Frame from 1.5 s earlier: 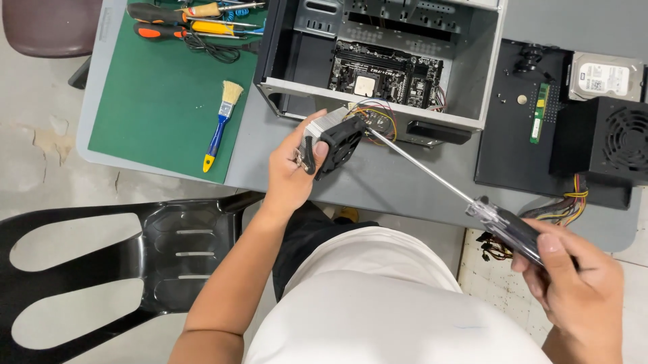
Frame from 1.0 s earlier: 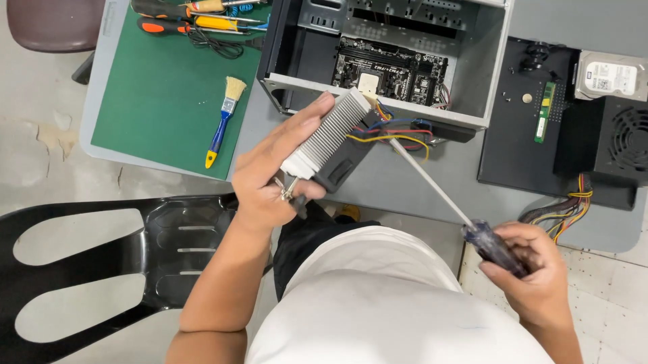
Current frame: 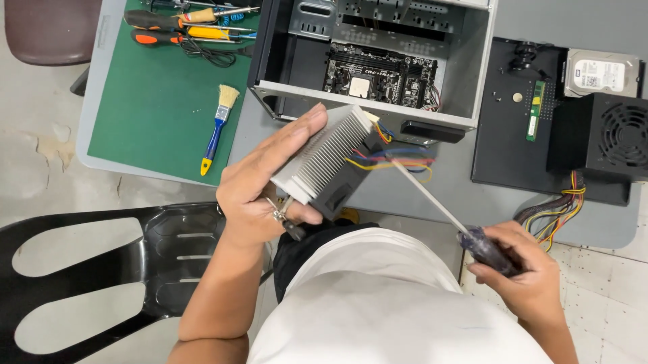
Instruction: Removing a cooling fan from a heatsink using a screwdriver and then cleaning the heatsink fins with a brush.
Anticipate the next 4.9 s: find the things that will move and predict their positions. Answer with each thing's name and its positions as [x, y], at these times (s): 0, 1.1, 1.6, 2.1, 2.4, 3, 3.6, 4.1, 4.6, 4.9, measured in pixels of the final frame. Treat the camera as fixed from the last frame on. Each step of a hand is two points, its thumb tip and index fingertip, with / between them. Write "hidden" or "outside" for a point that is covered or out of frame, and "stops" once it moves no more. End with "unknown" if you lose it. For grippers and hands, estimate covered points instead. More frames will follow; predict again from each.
long screwdriver with clear and black handle: [467, 236] [464, 239] [462, 240] [461, 244] [466, 238] [464, 237] [471, 226] [469, 230] [465, 230] [423, 208]
aluminium heatsink: [324, 154] [316, 147] [311, 136] [322, 143] [318, 135] [317, 136] [307, 128] [295, 130] [301, 131] [323, 142]
black cooling fan: [349, 179] [339, 169] [335, 157] [346, 163] [342, 154] [341, 147] [331, 139] [319, 141] [324, 140] [337, 155]
left hand: [321, 220]/[304, 130] [314, 207]/[297, 129] [286, 181]/[304, 127] [323, 196]/[308, 130] [323, 182]/[305, 122] [325, 167]/[307, 121] [312, 157]/[296, 115] [296, 156]/[285, 116] [307, 158]/[288, 120] [333, 165]/[317, 138]
right hand: [471, 266]/[480, 234] [463, 269]/[480, 239] [462, 270]/[479, 242] [485, 275]/[469, 250] [485, 270]/[490, 241] [500, 261]/[473, 259] [488, 271]/[508, 240] [507, 264]/[507, 241] [502, 259]/[497, 241] [448, 225]/[446, 214]

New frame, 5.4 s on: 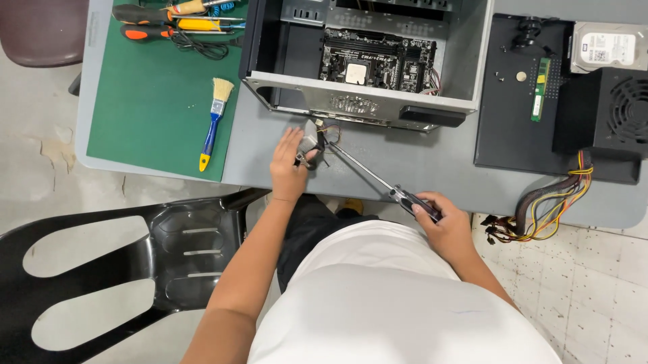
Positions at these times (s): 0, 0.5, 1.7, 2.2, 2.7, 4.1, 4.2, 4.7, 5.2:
long screwdriver with clear and black handle: [395, 192] [413, 196] [417, 205] [424, 200] [422, 197] [430, 192] [430, 193] [432, 191] [436, 190]
aluminium heatsink: [308, 141] [288, 133] [291, 110] [298, 113] [293, 112] stops
black cooling fan: [319, 148] [304, 140] [313, 130] stops
left hand: [319, 149]/[303, 132] [294, 143]/[281, 131] [285, 124]/[295, 133] [296, 127]/[306, 130] [287, 127]/[297, 131] [288, 127]/[297, 127] [288, 127]/[297, 125] [287, 126]/[298, 129] [286, 125]/[300, 133]
right hand: [416, 208]/[417, 198] [435, 213]/[435, 200] [447, 235]/[451, 211] [467, 213]/[459, 204] [462, 222]/[459, 212] [465, 226]/[471, 204] [465, 228]/[471, 206] [470, 223]/[478, 203] [492, 214]/[503, 187]

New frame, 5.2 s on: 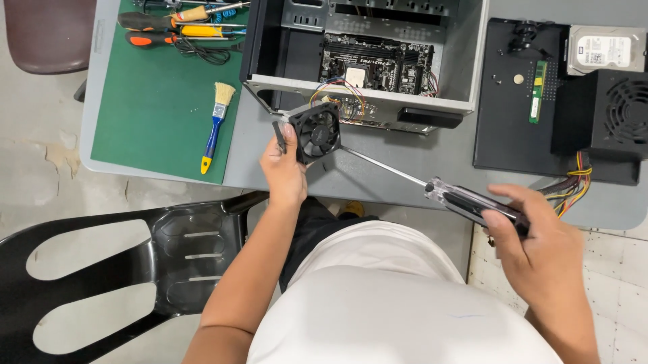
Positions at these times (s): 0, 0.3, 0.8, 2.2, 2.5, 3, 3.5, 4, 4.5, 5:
long screwdriver with clear and black handle: [435, 188] [479, 185] [520, 211] [521, 211] [533, 216] [453, 149] [429, 157] [412, 165] [408, 169] [410, 171]
aluminium heatsink: [294, 116] [323, 149] [365, 167] [363, 171] [361, 170] [335, 134] [358, 134] [340, 134] stops
black cooling fan: [318, 133] [348, 147] [394, 165] [393, 169] [391, 168] [353, 146] [367, 149] [354, 141] stops
left hand: [288, 126]/[301, 135] [318, 135]/[333, 141] [362, 145]/[379, 157] [361, 149]/[378, 159] [359, 148]/[375, 157] [339, 137]/[340, 143] [367, 154]/[360, 130] [347, 143]/[337, 127] stops
right hand: [491, 212]/[502, 185] [542, 204]/[589, 179] outside/[635, 158] outside/[632, 121] outside [489, 154]/[476, 129] [462, 153]/[455, 146] [442, 171]/[439, 160] [433, 176]/[431, 166] [431, 177]/[430, 168]

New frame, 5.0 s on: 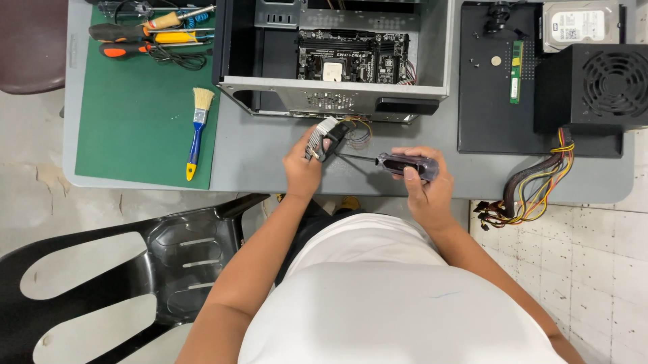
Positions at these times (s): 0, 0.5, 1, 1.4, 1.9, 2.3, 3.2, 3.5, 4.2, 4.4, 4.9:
long screwdriver with clear and black handle: [388, 162] [407, 164] [410, 169] [410, 168] [407, 186] [373, 182] [317, 201] [308, 197] [279, 177] [270, 175] [264, 181]
aluminium heatsink: [321, 133] [334, 143] [322, 140] [295, 127] [277, 135] [272, 136] [279, 151] [284, 153] [293, 157] stops
black cooling fan: [336, 139] [347, 148] [335, 145] [310, 136] [304, 133] [297, 134] [300, 153] [306, 154] [315, 159] stops
left hand: [329, 140]/[319, 127] [342, 147]/[331, 132] [332, 144]/[321, 132] [300, 132]/[292, 122] [268, 126]/[286, 130] [262, 127]/[279, 128] [274, 141]/[287, 142] [279, 142]/[293, 146] [288, 145]/[302, 151] stops
right hand: [408, 166]/[408, 157] [436, 171]/[433, 161] [444, 176]/[441, 166] [450, 180]/[445, 171] [452, 207]/[466, 185] [409, 200]/[431, 176] [347, 253]/[351, 207] [370, 221]/[322, 216] [268, 206]/[323, 146] [271, 193]/[306, 172] [251, 238]/[297, 158]

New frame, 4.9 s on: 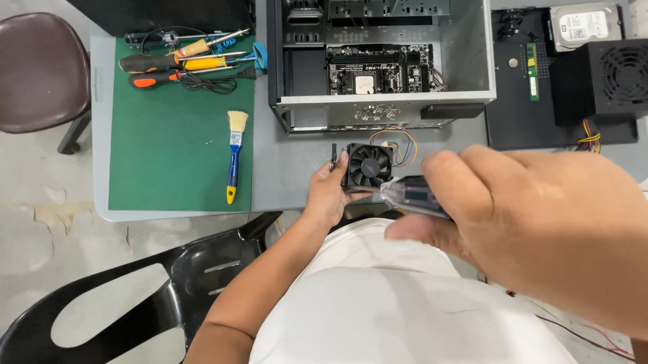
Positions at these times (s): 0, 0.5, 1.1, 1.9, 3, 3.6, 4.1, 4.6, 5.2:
long screwdriver with clear and black handle: [403, 193] [407, 194] [426, 150] [484, 192] [481, 176] [483, 171] [515, 187] [447, 125] [462, 168]
aluminium heatsink: [345, 168] [347, 168] [353, 167] [381, 170] [381, 176] [380, 175] [381, 176] [310, 152] [358, 154]
black cooling fan: [370, 167] [371, 168] [377, 164] [404, 169] [408, 176] [408, 175] [410, 176] [333, 151] [376, 154]
left hand: [345, 155]/[352, 160] [347, 155]/[353, 161] [352, 152]/[363, 158] [383, 152]/[392, 161] [382, 157]/[391, 167] [383, 157]/[391, 167] [384, 157]/[393, 167] [310, 148]/[314, 144] [354, 150]/[367, 154]
right hand: [393, 251]/[439, 167] [408, 239]/[435, 165] [430, 171]/[462, 105] [618, 243]/[510, 142] [506, 228]/[535, 115] [557, 222]/[519, 100] [624, 218]/[555, 126] [492, 115]/[512, 86] [511, 167]/[515, 167]

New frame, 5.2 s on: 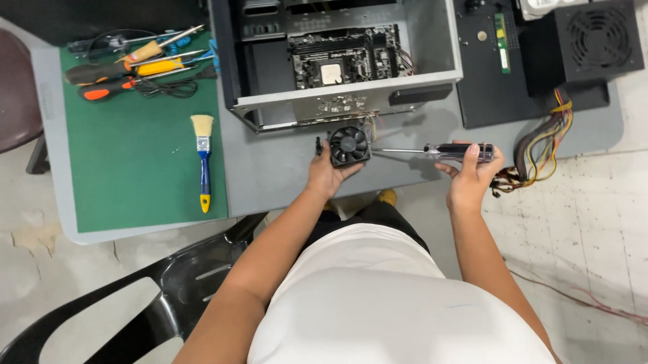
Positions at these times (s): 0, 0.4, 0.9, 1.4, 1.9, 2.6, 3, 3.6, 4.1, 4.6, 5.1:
long screwdriver with clear and black handle: [433, 152] [469, 149] [436, 124] stops
aluminium heatsink: [329, 147] [332, 146] [340, 155] [364, 155] [370, 156] [366, 156] stops
black cooling fan: [348, 145] [354, 146] [363, 153] [393, 152] [428, 150] [407, 147] stops
blue and yellow paintbrush: [205, 162] [205, 162] [205, 162] [205, 162] [205, 162] [205, 162] [201, 153] [325, 150] [473, 126] [449, 144] [443, 136]
left hand: [325, 143]/[339, 145] [327, 140]/[336, 146] [337, 137]/[343, 142] [358, 138]/[362, 141] [362, 143]/[351, 149] [358, 163]/[343, 161] [220, 175]/[201, 162] [320, 190]/[310, 176] [423, 164]/[400, 132] [392, 166]/[362, 124] [343, 161]/[342, 150]
right hand: [479, 146]/[485, 145] [518, 151]/[526, 151] [449, 137]/[481, 118] [381, 182]/[399, 129] [448, 141]/[426, 150] [427, 142]/[427, 139] [450, 157]/[450, 149] [374, 184]/[364, 166] [451, 120]/[442, 129] [435, 141]/[425, 135] [424, 132]/[415, 127]

